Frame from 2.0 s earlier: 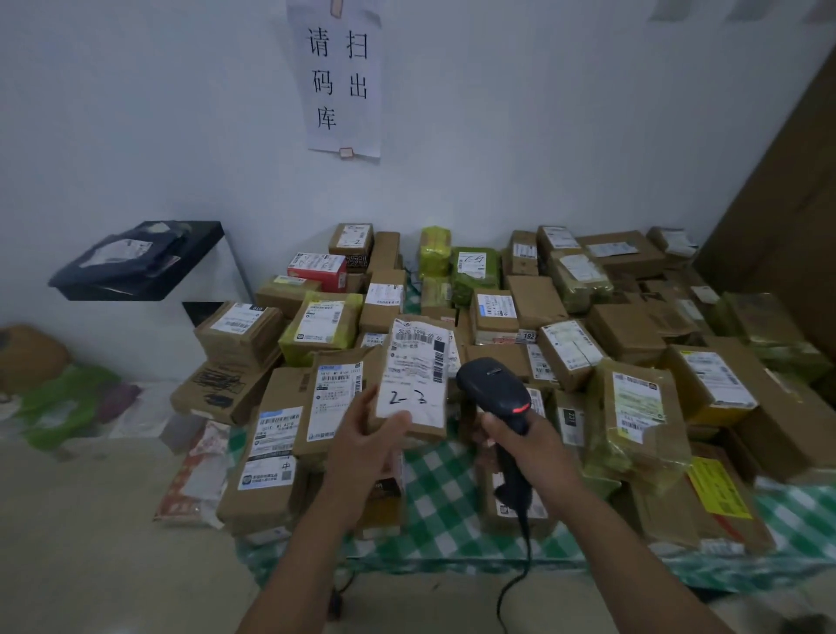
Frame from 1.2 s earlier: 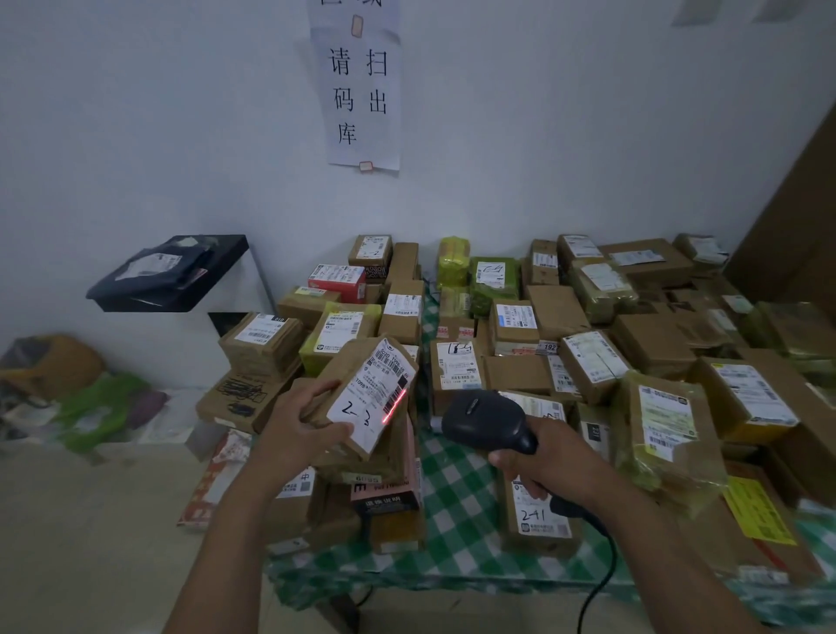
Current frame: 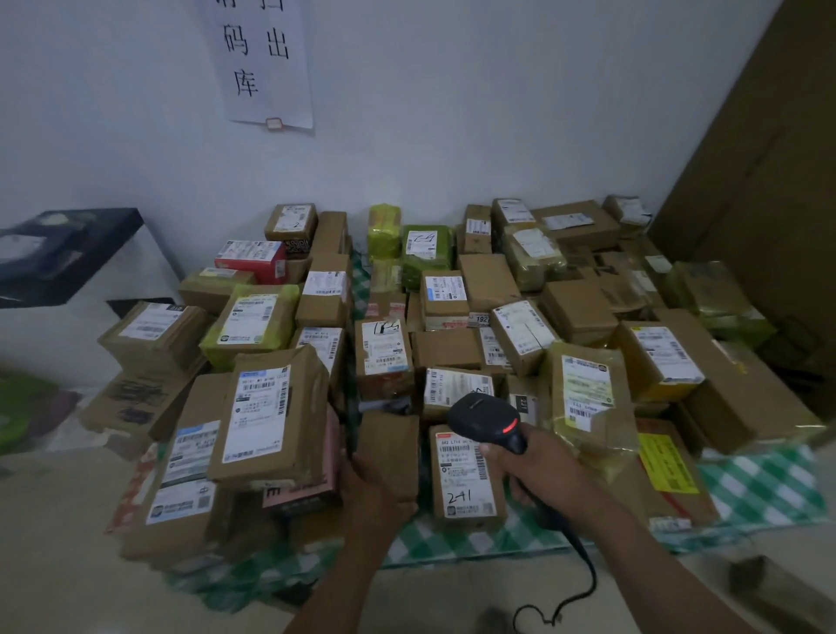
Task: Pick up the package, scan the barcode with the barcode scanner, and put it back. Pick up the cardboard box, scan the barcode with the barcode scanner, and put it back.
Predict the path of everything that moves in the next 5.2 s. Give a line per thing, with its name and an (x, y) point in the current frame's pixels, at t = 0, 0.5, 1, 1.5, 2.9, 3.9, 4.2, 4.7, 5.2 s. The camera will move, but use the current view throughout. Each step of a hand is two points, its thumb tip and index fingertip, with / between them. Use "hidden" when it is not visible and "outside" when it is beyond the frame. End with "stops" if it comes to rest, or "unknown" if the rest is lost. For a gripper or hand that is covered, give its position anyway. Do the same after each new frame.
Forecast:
black barcode scanner: (494, 429) (449, 417) (415, 427) (483, 420) (411, 421) (358, 410) (346, 411) (350, 428) (352, 423)
cardboard box marked 2-3: (388, 457) (388, 512) stops
flat cardboard box with long white label: (269, 416) (269, 416) (272, 413) (381, 417) (357, 483) stops
pink and black box labeled 070: (307, 484) (307, 484) (307, 484) (307, 484) (276, 444) (239, 421) (223, 454) (157, 474) (176, 464)
left hand: (416, 498)/(356, 455) (363, 458)/(353, 420) (298, 440)/(201, 443) (425, 445)/(325, 422) (333, 457)/(259, 455) (272, 444)/(246, 447) (270, 477)/(238, 445) (225, 473)/(172, 455) (236, 467)/(186, 447)
right hand: (479, 446)/(488, 446) (432, 435)/(444, 443) (397, 443)/(411, 457) (461, 427)/(466, 446) (390, 438)/(401, 439) (335, 418)/(340, 419) (327, 424)/(330, 434) (330, 444)/(349, 476) (332, 436)/(353, 472)

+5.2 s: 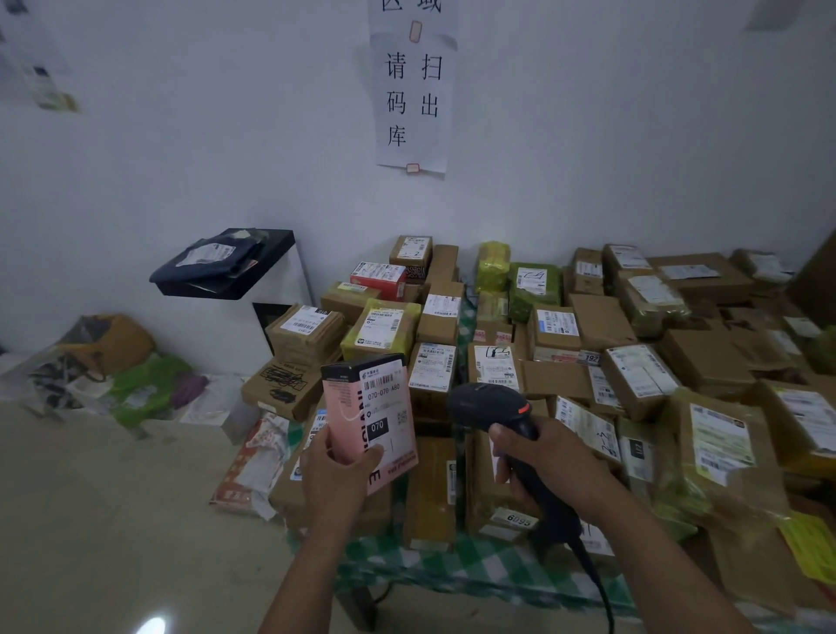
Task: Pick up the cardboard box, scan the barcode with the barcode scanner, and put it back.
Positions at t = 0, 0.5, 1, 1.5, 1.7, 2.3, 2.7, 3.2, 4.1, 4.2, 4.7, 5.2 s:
black barcode scanner: (503, 418) (580, 402) (563, 411) (551, 451) (538, 452) (497, 456) (508, 465) (539, 455) (620, 449) (609, 449) (557, 436) (518, 446)
pink and black box labeled 070: (371, 421) (518, 408) (537, 432) (537, 432) (537, 432) (537, 432) (537, 432) (537, 432) (537, 432) (542, 439) (490, 420) (439, 477)
narrow taped cardboard box: (431, 492) (431, 492) (439, 471) (437, 475) (429, 468) (366, 422) (367, 423) (398, 444) (448, 457) (448, 457) (448, 457) hidden
left hand: (383, 445)/(345, 421) (492, 420)/(481, 414) (444, 470)/(449, 479) (459, 528)/(408, 510) (442, 497)/(386, 485) (337, 417)/(308, 415) (341, 423)/(303, 417) (391, 452)/(333, 422) (468, 453)/(472, 453) (493, 440)/(511, 456) (464, 440)/(445, 428) (419, 489)/(402, 477)
right hand: (488, 426)/(497, 464) (560, 413)/(565, 443) (543, 421)/(550, 443) (531, 469)/(541, 468) (521, 469)/(528, 481) (485, 470)/(499, 503) (494, 482)/(499, 497) (523, 463)/(530, 492) (595, 444)/(595, 458) (588, 445)/(583, 460) (538, 440)/(532, 453) (495, 446)/(496, 477)

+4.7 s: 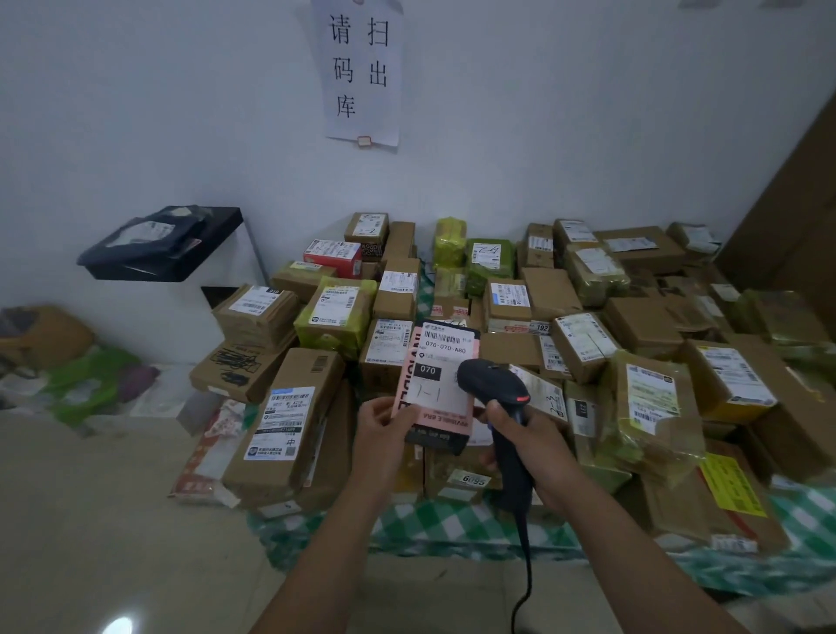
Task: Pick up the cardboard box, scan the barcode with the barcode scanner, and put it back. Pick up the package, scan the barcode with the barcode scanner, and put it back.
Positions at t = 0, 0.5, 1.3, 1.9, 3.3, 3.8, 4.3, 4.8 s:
black barcode scanner: (502, 397) (466, 409) (468, 308) (461, 305) (368, 316) (373, 315) (474, 295) (475, 312)
pink and black box labeled 070: (438, 386) (395, 446) (388, 433) stops
small cardboard box with white and blue label: (388, 345) (388, 345) (391, 335) (393, 302) (285, 280) (289, 276) (400, 287) (455, 294)
left hand: (416, 408)/(397, 398) (376, 459)/(360, 449) (409, 362)/(353, 351) (408, 336)/(368, 324) (278, 285)/(259, 269) (283, 284)/(263, 266) (382, 284)/(368, 292) (418, 303)/(425, 321)
right hand: (483, 402)/(480, 415) (445, 410)/(447, 440) (450, 304)/(456, 332) (448, 299)/(442, 317) (356, 329)/(366, 338) (364, 326)/(372, 336) (459, 294)/(452, 327) (458, 309)/(456, 338)

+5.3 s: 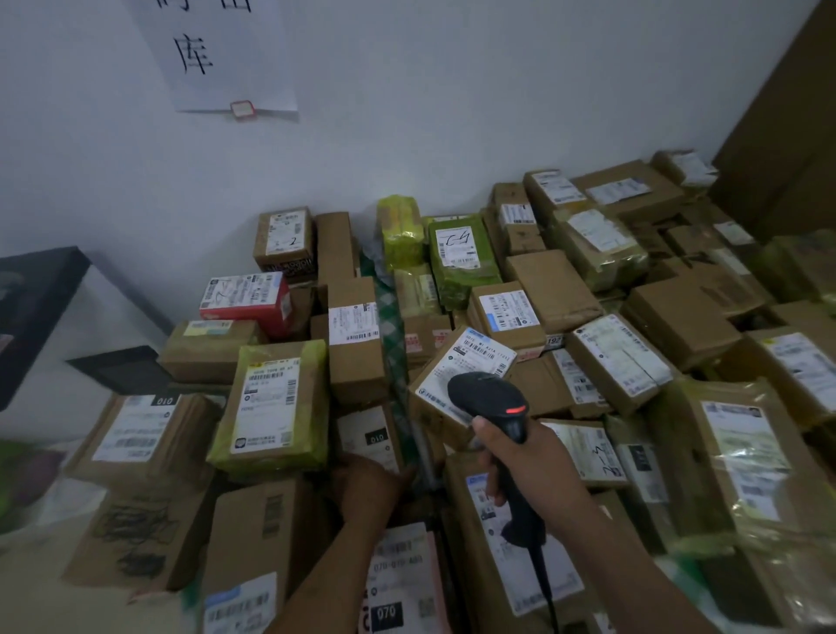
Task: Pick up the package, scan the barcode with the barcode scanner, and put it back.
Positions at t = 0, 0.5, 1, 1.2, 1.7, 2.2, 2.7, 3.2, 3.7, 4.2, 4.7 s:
black barcode scanner: (496, 413) (482, 420) (424, 439) (421, 434) (368, 482) (354, 514) (447, 443) (473, 423) (486, 441) (512, 435) (569, 427)
cardboard box labeled 010: (370, 442) (371, 442) (342, 414) (338, 396) (169, 395) (184, 400) (342, 435) (385, 445) (387, 433) (388, 441) (370, 427)
left hand: (417, 464)/(339, 451) (400, 453)/(338, 450) (346, 472)/(335, 447) (332, 495)/(306, 435) (188, 495)/(109, 475) (199, 500)/(124, 480) (314, 503)/(289, 475) (372, 481)/(352, 458) (370, 472)/(347, 455) (386, 461)/(374, 433) (476, 424)/(406, 357)
right hand: (474, 421)/(479, 457) (461, 433)/(466, 465) (390, 458)/(391, 436) (394, 456)/(384, 433) (339, 513)/(363, 523) (335, 550)/(354, 557) (423, 450)/(432, 478) (450, 434)/(453, 473) (463, 451)/(461, 470) (488, 447)/(493, 482) (541, 417)/(536, 468)

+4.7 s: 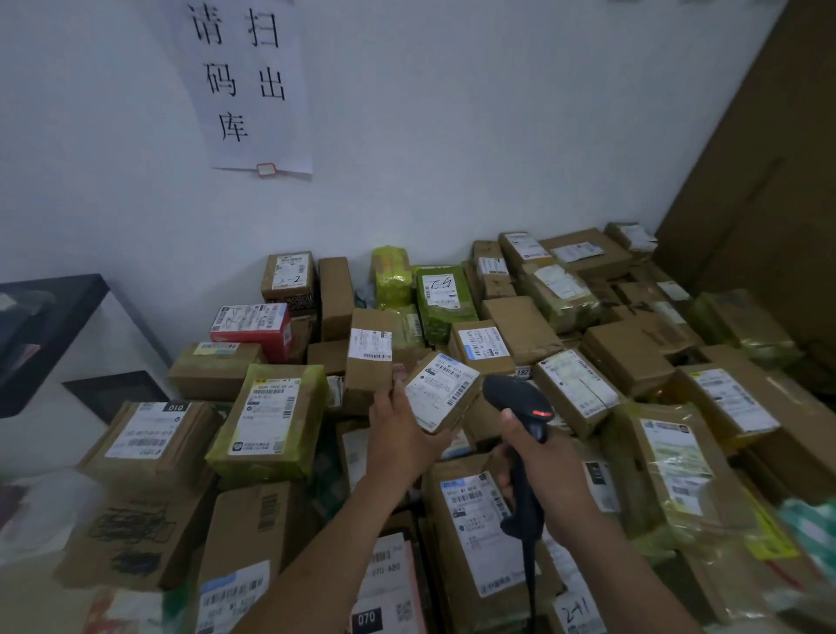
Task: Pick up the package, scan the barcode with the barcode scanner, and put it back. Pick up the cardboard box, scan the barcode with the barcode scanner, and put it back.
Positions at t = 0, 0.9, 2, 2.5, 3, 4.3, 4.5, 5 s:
black barcode scanner: (524, 418) (422, 424) (440, 342) (439, 327) (423, 338) (464, 327) (457, 323) (408, 325)
small cardboard box with white and blue label: (439, 392) (379, 456) stops
long cardboard box with small label: (371, 356) (371, 356) (378, 348) (344, 300) (304, 308) (386, 329) (394, 326) (397, 314)
small cardboard box marked 3-2: (334, 392) (334, 392) (334, 392) (334, 392) (334, 392) (334, 392) (334, 392) (353, 382)
left hand: (452, 429)/(395, 372) (372, 499)/(354, 464) (389, 367)/(368, 386) (354, 351)/(306, 339) (314, 361)/(265, 351) (396, 345)/(352, 349) (412, 348)/(374, 347) (359, 372)/(345, 355)
right hand: (502, 410)/(499, 453) (398, 420)/(401, 462) (423, 334)/(422, 358) (423, 325)/(423, 348) (405, 337)/(413, 376) (449, 318)/(444, 348) (446, 314)/(439, 346) (393, 320)/(391, 343)

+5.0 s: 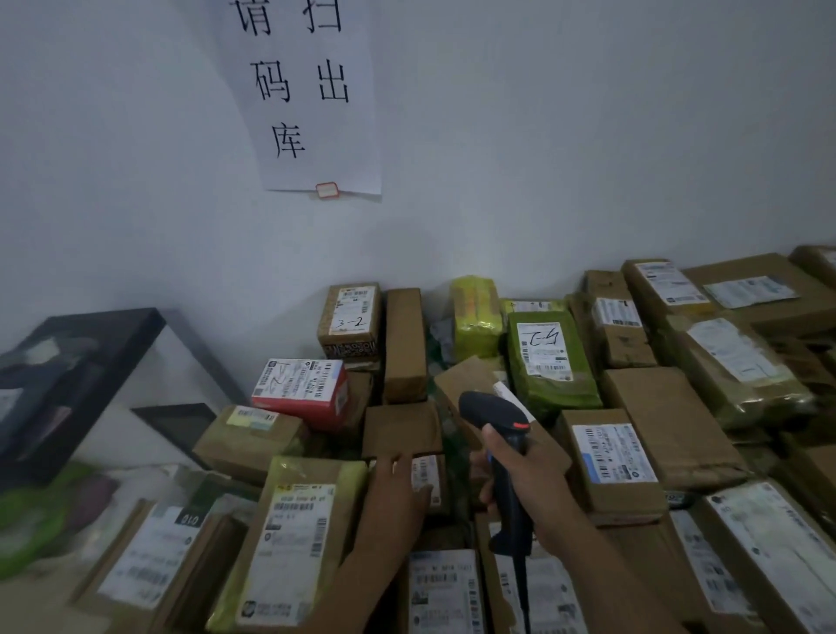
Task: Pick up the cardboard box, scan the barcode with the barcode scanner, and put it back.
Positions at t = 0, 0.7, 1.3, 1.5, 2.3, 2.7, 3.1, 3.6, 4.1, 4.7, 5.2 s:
black barcode scanner: (503, 434) (516, 434) (544, 451) (559, 458) (498, 550) (497, 549) (543, 494) (539, 460) (525, 440) stops
small cardboard box marked 3-2: (418, 482) (426, 466) (459, 479) (454, 502) (327, 499) (335, 496) (408, 485) (429, 487) (423, 492) (415, 483) (415, 483)
left hand: (427, 475)/(410, 442) (443, 503)/(426, 432) (466, 456)/(445, 430) (464, 513)/(428, 431) (360, 526)/(299, 492) (369, 525)/(303, 488) (419, 504)/(377, 461) (414, 461)/(418, 452) (425, 475)/(434, 459) (420, 452)/(409, 398) (409, 454)/(411, 399)
right hand: (480, 427)/(474, 458) (499, 427)/(486, 448) (535, 449)/(512, 449) (554, 447)/(509, 455) (462, 561)/(476, 594) (465, 563)/(482, 597) (518, 496)/(518, 531) (517, 460)/(516, 497) (505, 431)/(501, 463) stops

